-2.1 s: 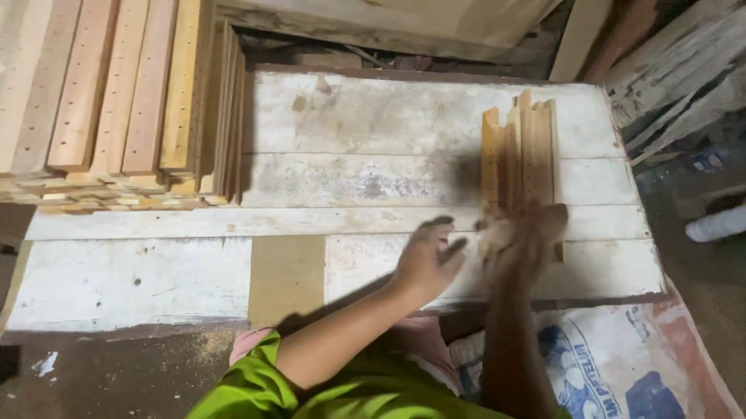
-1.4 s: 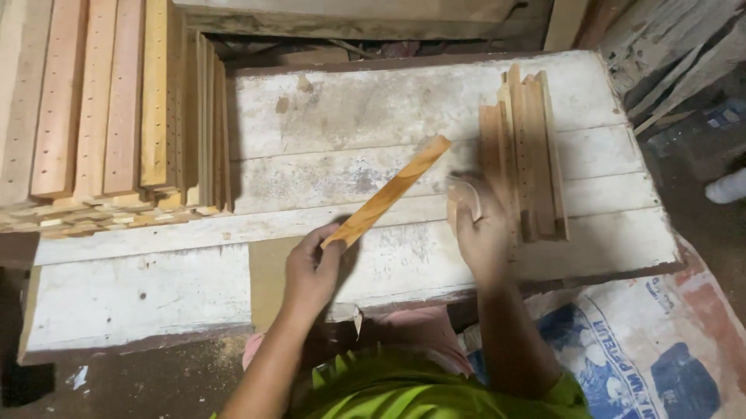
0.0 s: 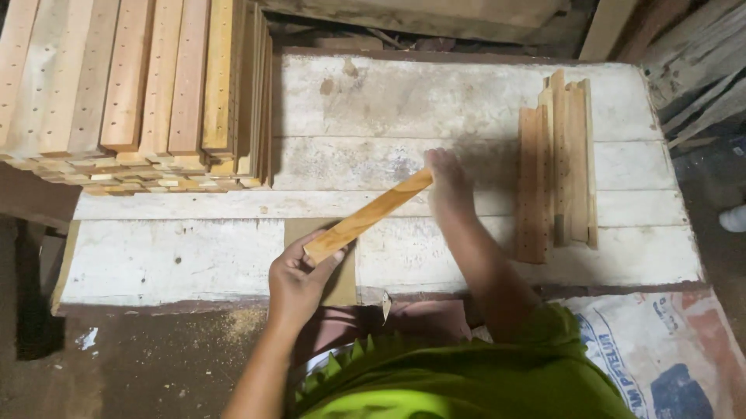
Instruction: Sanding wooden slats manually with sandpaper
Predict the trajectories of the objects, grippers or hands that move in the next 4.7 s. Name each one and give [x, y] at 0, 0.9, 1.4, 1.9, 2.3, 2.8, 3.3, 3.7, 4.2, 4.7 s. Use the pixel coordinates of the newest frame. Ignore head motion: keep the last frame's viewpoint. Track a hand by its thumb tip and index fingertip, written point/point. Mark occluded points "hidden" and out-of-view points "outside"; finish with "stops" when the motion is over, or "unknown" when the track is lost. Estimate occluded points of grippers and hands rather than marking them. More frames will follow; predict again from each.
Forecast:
yellow-orange wooden slat with holes: [375, 211] [368, 215] [365, 215] [366, 210] [369, 211] [361, 210] [359, 214] [356, 217] [354, 217] [371, 220]
folded sandpaper disc: [438, 164] [396, 186] [381, 196] [352, 223] [440, 167] [367, 203] [379, 196] [439, 171] [430, 171] [351, 221]
left hand: [343, 254]/[326, 227] [340, 262]/[321, 231] [332, 267]/[317, 237] [327, 257]/[311, 232] [331, 257]/[316, 231] [328, 248]/[313, 225] [326, 257]/[307, 231] [328, 260]/[308, 233] [315, 254]/[306, 239] [326, 264]/[325, 237]
right hand: [436, 176]/[427, 153] [404, 208]/[384, 182] [392, 224]/[367, 192] [352, 238]/[330, 219] [427, 195]/[430, 150] [377, 233]/[350, 201] [389, 216]/[367, 186] [440, 190]/[429, 162] [434, 195]/[419, 165] [387, 246]/[331, 220]

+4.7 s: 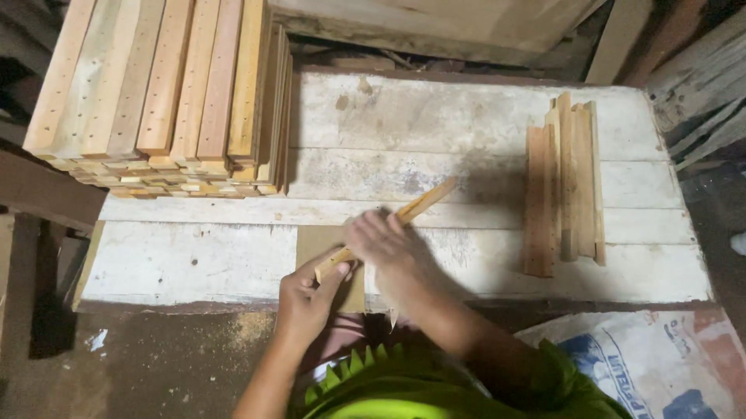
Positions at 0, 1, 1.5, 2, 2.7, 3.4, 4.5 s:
folded sandpaper disc: [366, 229] [369, 229] [361, 241] [453, 200] [431, 202] [353, 238] [361, 249]
right hand: [400, 255]/[347, 228] [380, 243]/[346, 224] [359, 258]/[336, 243] [450, 207]/[442, 191] [444, 233]/[414, 194] [361, 282]/[325, 261] [387, 268]/[342, 248]

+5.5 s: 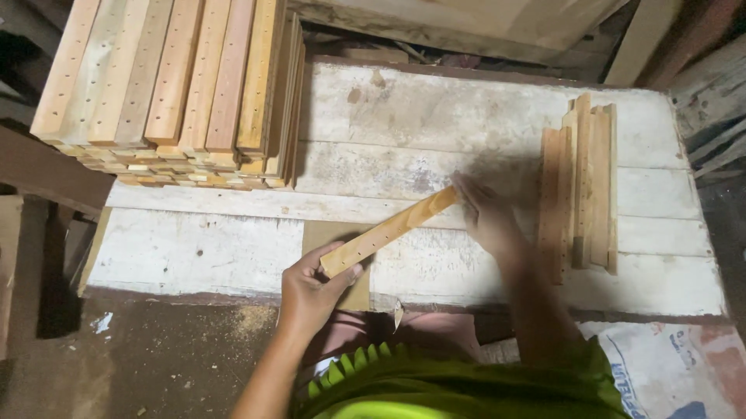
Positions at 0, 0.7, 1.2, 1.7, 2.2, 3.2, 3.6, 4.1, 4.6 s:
folded sandpaper disc: [465, 192] [416, 214] [414, 217] [398, 224] [461, 193] [447, 199] [451, 198] [456, 195] [445, 213]
left hand: [357, 271]/[340, 244] [355, 280]/[337, 250] [350, 281]/[339, 253] [352, 277]/[339, 248] [350, 269]/[345, 243] [358, 271]/[357, 246] [359, 280]/[359, 258] stops
right hand: [462, 200]/[454, 174] [427, 237]/[402, 206] [446, 249]/[397, 206] [413, 242]/[378, 217] [469, 207]/[449, 178] [453, 218]/[430, 191] [436, 191]/[443, 193] [469, 215]/[437, 190] [437, 217]/[423, 206]

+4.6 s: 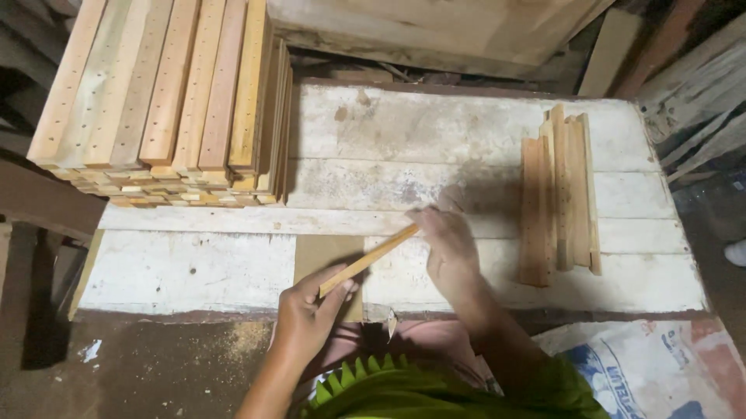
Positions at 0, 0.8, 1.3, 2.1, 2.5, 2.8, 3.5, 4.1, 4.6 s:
yellow-orange wooden slat with holes: [387, 246] [394, 247] [393, 250] [390, 245] [348, 184] [298, 127] [193, 81] [200, 80] [200, 80]
folded sandpaper disc: [430, 221] [372, 256] [344, 285] [458, 204] [446, 174] [321, 98] [196, 40] [422, 226] [581, 231]
left hand: [348, 287]/[351, 265] [354, 300]/[317, 251] [349, 298]/[348, 262] [355, 292]/[352, 265] [285, 268]/[311, 271] [242, 226]/[287, 229] [192, 160]/[159, 145] [406, 242]/[403, 237] [519, 298]/[535, 243]
right hand: [423, 225]/[409, 215] [404, 279]/[372, 249] [371, 309]/[340, 286] [467, 211]/[453, 189] [451, 167]/[443, 148] [315, 100]/[327, 94] [203, 31]/[209, 35] [409, 217]/[413, 219] [569, 230]/[572, 229]

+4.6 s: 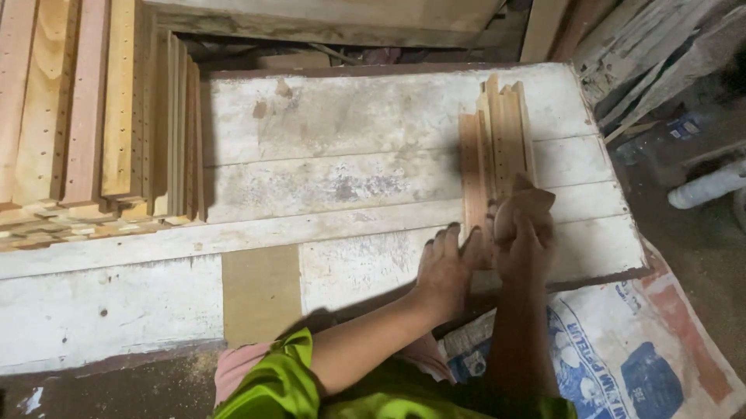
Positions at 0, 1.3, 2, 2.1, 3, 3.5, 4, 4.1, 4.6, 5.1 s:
pinkish wooden slat with holes: [473, 186] [331, 236] [326, 231] [323, 231] [320, 236] [318, 239] [313, 233] [314, 237] [314, 253] [316, 254]
folded sandpaper disc: [521, 209] [392, 174] [297, 236] [282, 261] [323, 215] [345, 200] [382, 172] [378, 177] [379, 183] [377, 188]
left hand: [466, 286]/[476, 228] [295, 299]/[278, 265] [283, 296]/[267, 262] [279, 302]/[263, 275] [276, 305]/[260, 276] [276, 302]/[263, 271] [258, 276]/[262, 261] [266, 286]/[265, 265] [270, 307]/[268, 281] [278, 308]/[272, 290]
right hand: [509, 210]/[513, 208] [409, 191]/[379, 161] [340, 262]/[276, 231] [334, 281]/[272, 264] [358, 239]/[307, 207] [376, 235]/[324, 192] [398, 187]/[369, 159] [364, 165]/[368, 180] [398, 200]/[363, 173] [384, 198]/[361, 180]

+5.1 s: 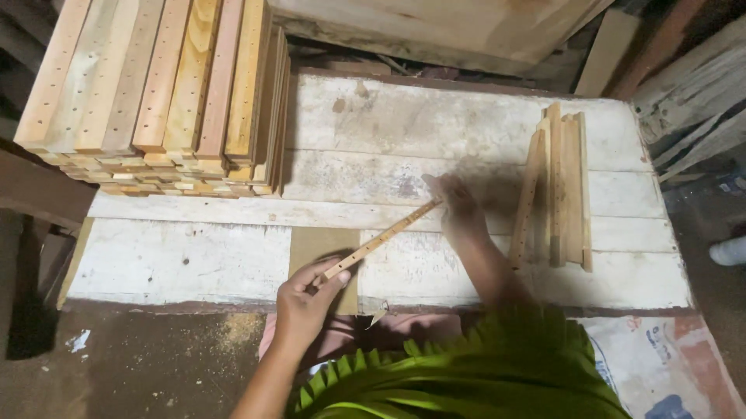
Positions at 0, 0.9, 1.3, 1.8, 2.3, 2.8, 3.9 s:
pinkish wooden slat with holes: [387, 235] [392, 241] [392, 237] [392, 240] [392, 239] [385, 239] [389, 253]
folded sandpaper disc: [439, 189] [420, 203] [346, 257] [333, 267] [337, 264] [449, 199] [456, 212]
left hand: [343, 279]/[339, 262] [347, 293]/[336, 263] [340, 287]/[326, 260] [342, 290]/[335, 265] [341, 290]/[329, 263] [347, 276]/[349, 250] [350, 301]/[347, 273]
right hand: [443, 198]/[426, 178] [447, 225]/[407, 189] [367, 280]/[332, 255] [354, 289]/[334, 266] [349, 275]/[324, 256] [459, 219]/[439, 195] [468, 227]/[450, 198]

